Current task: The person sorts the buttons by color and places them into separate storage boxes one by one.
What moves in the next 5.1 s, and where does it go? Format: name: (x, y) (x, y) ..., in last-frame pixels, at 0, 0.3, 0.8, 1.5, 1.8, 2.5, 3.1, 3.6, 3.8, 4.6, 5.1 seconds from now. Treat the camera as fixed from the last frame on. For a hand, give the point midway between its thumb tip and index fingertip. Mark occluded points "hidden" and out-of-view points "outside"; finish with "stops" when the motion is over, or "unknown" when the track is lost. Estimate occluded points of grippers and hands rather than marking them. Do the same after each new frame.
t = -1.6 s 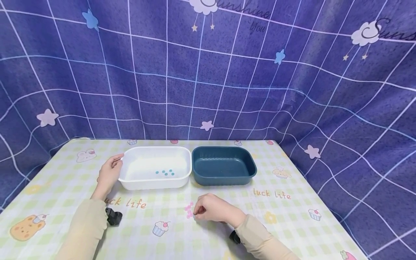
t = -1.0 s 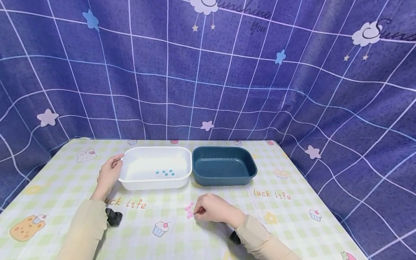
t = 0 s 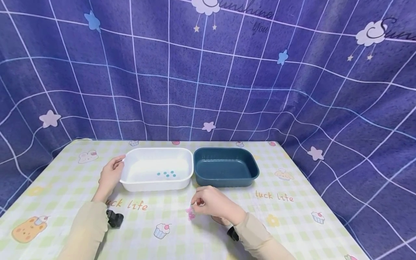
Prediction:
small blue button: (191, 206) (188, 197) (185, 185) (178, 173) (175, 170) (165, 173) (160, 174) (159, 176) (159, 177) (158, 180) (158, 180)
right hand: (189, 206) (186, 197) (183, 185) (175, 174) (171, 172) (162, 173) (157, 174) (154, 176) (154, 176) (157, 174) (165, 175)

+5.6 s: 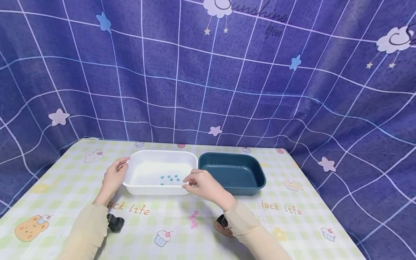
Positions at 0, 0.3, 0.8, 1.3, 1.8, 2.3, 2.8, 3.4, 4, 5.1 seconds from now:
small pink button: (196, 212) (196, 212) (196, 212) (196, 212) (196, 212) (196, 212) (196, 215) (196, 214) (196, 214) (195, 203)
right hand: (179, 185) (185, 187) (189, 195) (192, 201) (192, 205) (193, 212) (192, 213) (192, 213) (193, 212) (192, 203)

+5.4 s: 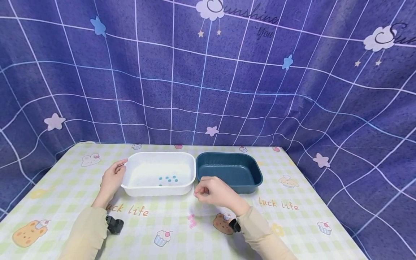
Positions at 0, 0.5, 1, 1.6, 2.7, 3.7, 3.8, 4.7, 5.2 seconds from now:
small pink button: (195, 194) (202, 183) (210, 175) (218, 169) (225, 170) (222, 177) stops
right hand: (192, 195) (198, 185) (206, 177) (214, 171) (221, 170) (217, 171) (215, 172) (199, 187) (193, 196)

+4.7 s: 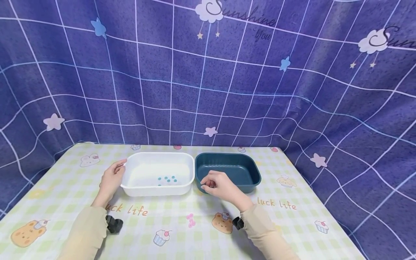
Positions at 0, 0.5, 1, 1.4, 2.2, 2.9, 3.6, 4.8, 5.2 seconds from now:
small pink button: (191, 215) (191, 215) (191, 215) (191, 215) (191, 215) (191, 214) (191, 214) (196, 189) (201, 181)
right hand: (198, 186) (192, 195) (188, 201) (187, 203) (187, 208) (188, 214) (187, 215) (193, 190) (197, 182)

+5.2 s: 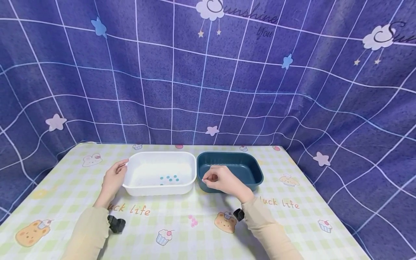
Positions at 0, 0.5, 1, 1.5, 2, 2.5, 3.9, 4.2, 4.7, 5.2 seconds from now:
small pink button: (203, 181) (211, 174) (218, 169) (224, 168) (230, 169) (230, 170) hidden hidden hidden hidden
right hand: (199, 182) (207, 175) (214, 171) (220, 170) (226, 171) (226, 171) (220, 172) (214, 174) (205, 177) (200, 181)

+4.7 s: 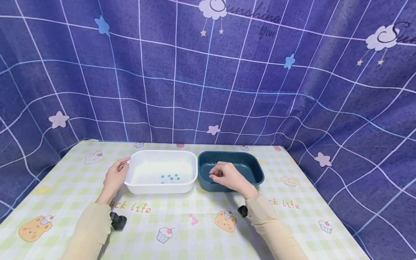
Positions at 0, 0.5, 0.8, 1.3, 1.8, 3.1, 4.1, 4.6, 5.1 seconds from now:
small pink button: (190, 215) (190, 215) (190, 215) (190, 215) (190, 215) (190, 215) (190, 214) (190, 211) (195, 194)
right hand: (206, 176) (200, 180) (198, 183) (192, 191) (187, 199) (189, 212) (186, 214) (187, 211) (192, 195)

